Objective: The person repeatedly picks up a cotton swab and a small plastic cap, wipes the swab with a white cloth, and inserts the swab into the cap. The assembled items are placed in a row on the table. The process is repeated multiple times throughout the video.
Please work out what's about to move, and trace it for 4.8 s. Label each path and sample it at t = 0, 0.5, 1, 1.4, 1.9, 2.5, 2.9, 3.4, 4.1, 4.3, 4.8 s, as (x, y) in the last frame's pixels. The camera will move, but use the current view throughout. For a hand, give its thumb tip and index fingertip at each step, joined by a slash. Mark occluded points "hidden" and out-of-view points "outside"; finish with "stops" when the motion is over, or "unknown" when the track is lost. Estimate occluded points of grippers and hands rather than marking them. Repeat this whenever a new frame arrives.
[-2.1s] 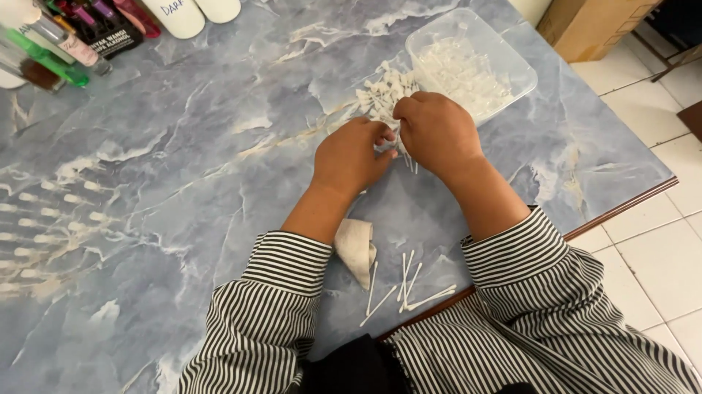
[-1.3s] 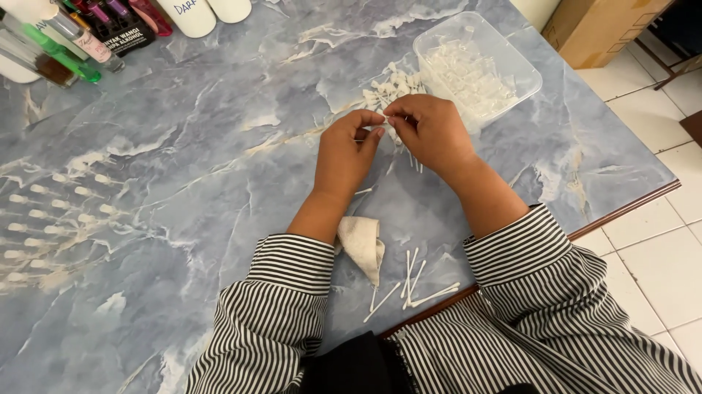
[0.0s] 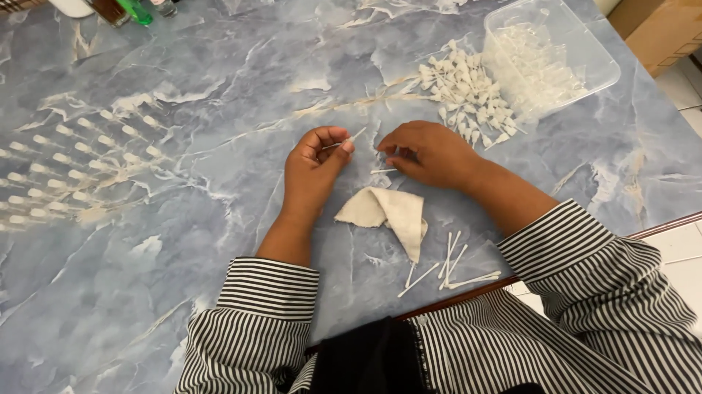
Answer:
white cloth: (391, 214) (391, 214) (391, 214) (391, 214) (391, 214) (396, 233) (393, 195) (379, 177) (389, 187) stops
white cotton swab: (386, 171) (381, 166) (376, 150) (373, 153) (369, 156) (346, 211) stops
small white-tipped plastic applicator: (349, 140) (338, 140) (350, 142) (355, 149) (345, 139) (340, 132) (348, 136) (357, 142) (370, 153) stops
left hand: (349, 144)/(343, 133) (346, 142)/(345, 129) (352, 144)/(352, 133) (357, 148)/(357, 139) (341, 142)/(344, 135) (342, 139)/(341, 128) (349, 143)/(347, 131) (373, 163)/(365, 144) (373, 165)/(366, 152) stops
right hand: (389, 160)/(383, 146) (388, 163)/(393, 159) (375, 147)/(383, 147) (376, 153)/(383, 151) (377, 158)/(385, 157) (377, 222)/(376, 207) (395, 177)/(390, 178) (380, 160)/(381, 157) (378, 162)/(379, 157) stops

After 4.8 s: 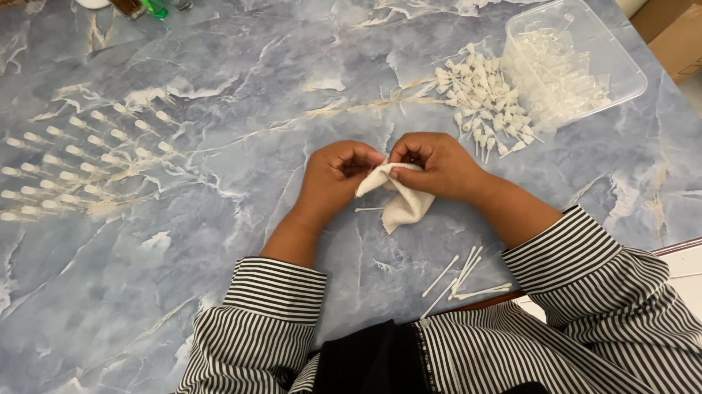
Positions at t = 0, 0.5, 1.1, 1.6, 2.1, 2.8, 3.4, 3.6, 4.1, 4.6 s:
white cloth: (399, 195) (398, 203) (400, 221) stops
small white-tipped plastic applicator: (385, 161) (366, 150) (383, 161) (382, 95) (373, 105) (372, 120) (371, 121) (373, 122) (373, 123) (381, 110)
left hand: (384, 172)/(382, 157) (363, 152)/(355, 138) (390, 167)/(379, 149) (371, 133)/(366, 103) (375, 133)/(373, 115) (373, 130)/(372, 121) (375, 132)/(372, 123) (373, 132)/(371, 123) (376, 132)/(372, 122) (368, 121)/(380, 121)
right hand: (390, 171)/(391, 163) (392, 188)/(393, 182) (385, 163)/(383, 155) (383, 102)/(382, 87) (374, 107)/(369, 95) (374, 118)/(371, 115) (376, 121)/(377, 116) (375, 126)/(374, 115) (378, 132)/(365, 104) (375, 126)/(374, 91)

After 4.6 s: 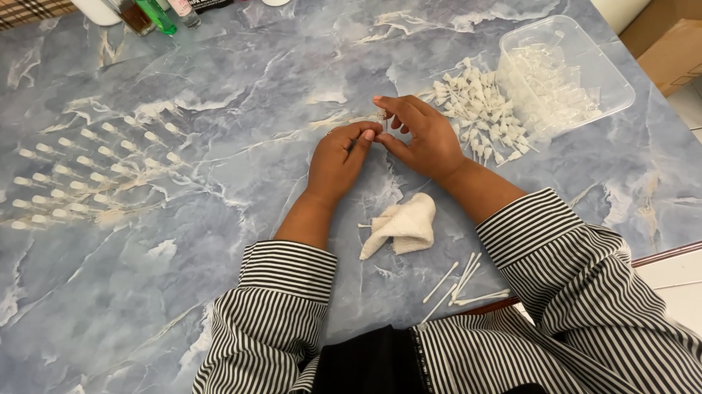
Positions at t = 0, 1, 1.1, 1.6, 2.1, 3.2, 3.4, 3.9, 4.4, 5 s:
left hand: (372, 129)/(384, 129) (385, 141)/(382, 136) (386, 142)/(380, 136) (387, 141)/(381, 133) (382, 137)/(376, 127) stops
right hand: (379, 134)/(377, 100) (378, 138)/(375, 104) (378, 139)/(375, 105) (380, 138)/(374, 105) (381, 139)/(370, 107) (378, 132)/(377, 121) (378, 133)/(377, 109) stops

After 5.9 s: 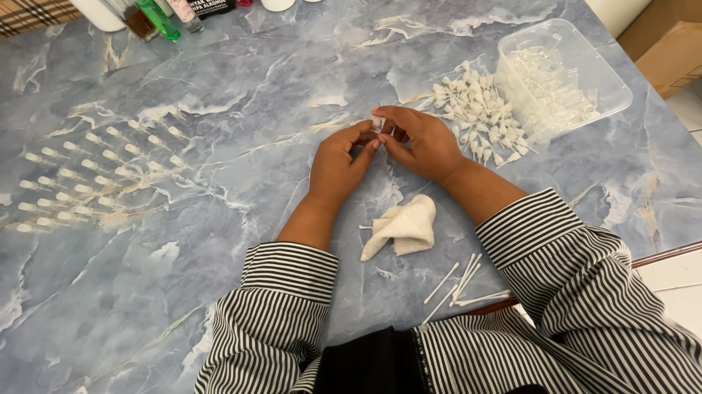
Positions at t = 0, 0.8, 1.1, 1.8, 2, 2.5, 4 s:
small white-tipped plastic applicator: (377, 124) (379, 125) (378, 126) (379, 125) (379, 126) (380, 130) (134, 205)
left hand: (382, 141)/(379, 123) (379, 144)/(377, 122) (379, 145)/(378, 123) (380, 142)/(374, 123) (382, 140)/(376, 123) (378, 138)/(375, 123) (139, 214)/(122, 205)
right hand: (382, 136)/(376, 111) (383, 136)/(376, 113) (384, 136)/(376, 112) (384, 135)/(376, 112) (383, 135)/(378, 114) (384, 135)/(383, 125) (148, 208)/(142, 196)

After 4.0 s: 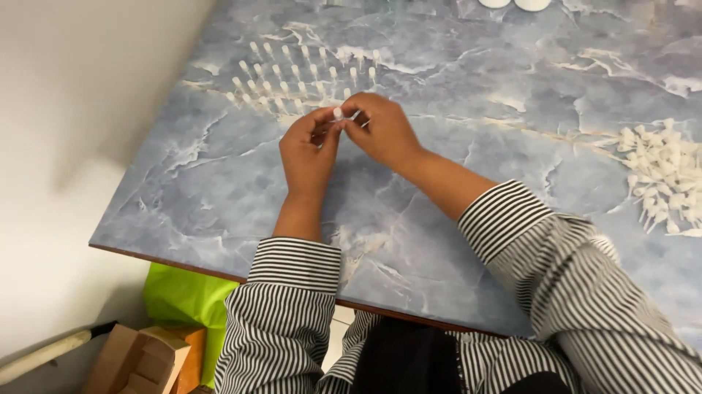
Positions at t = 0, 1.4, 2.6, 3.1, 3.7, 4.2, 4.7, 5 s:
small white-tipped plastic applicator: (338, 114) (316, 111) hidden hidden hidden hidden hidden hidden
left hand: (340, 123)/(334, 109) (320, 135)/(308, 117) (497, 200)/(509, 159) (586, 223)/(592, 182) (583, 219)/(593, 179) (583, 219)/(595, 179) outside outside
right hand: (343, 121)/(344, 110) (328, 125)/(321, 107) (525, 226)/(520, 208) (528, 223)/(522, 210) (542, 219)/(539, 206) (546, 217)/(540, 205) outside outside

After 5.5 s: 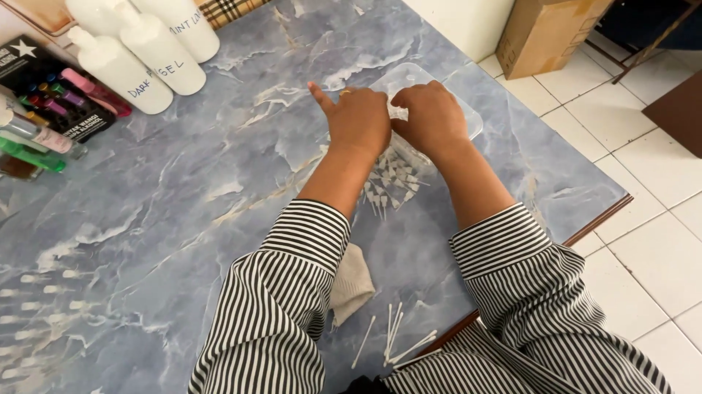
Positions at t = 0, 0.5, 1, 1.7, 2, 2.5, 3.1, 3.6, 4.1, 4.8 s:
small clear plastic cap: hidden (393, 106) (371, 97) (299, 192) (288, 211) (283, 204) (285, 202) (284, 199) stops
left hand: (374, 114)/(379, 117) (366, 120)/(383, 126) (355, 107)/(366, 92) (300, 199)/(293, 178) (288, 216)/(281, 192) (281, 213)/(275, 190) (281, 210)/(278, 189) (282, 208)/(278, 188) (279, 205)/(276, 186) (278, 202)/(274, 184)
right hand: (396, 122)/(397, 105) (399, 108)/(394, 101) (381, 100)/(376, 92) (313, 203)/(307, 189) (299, 219)/(297, 203) (291, 218)/(287, 192) (294, 215)/(288, 192) (293, 214)/(288, 193) (294, 211)/(286, 192) (294, 218)/(284, 188)

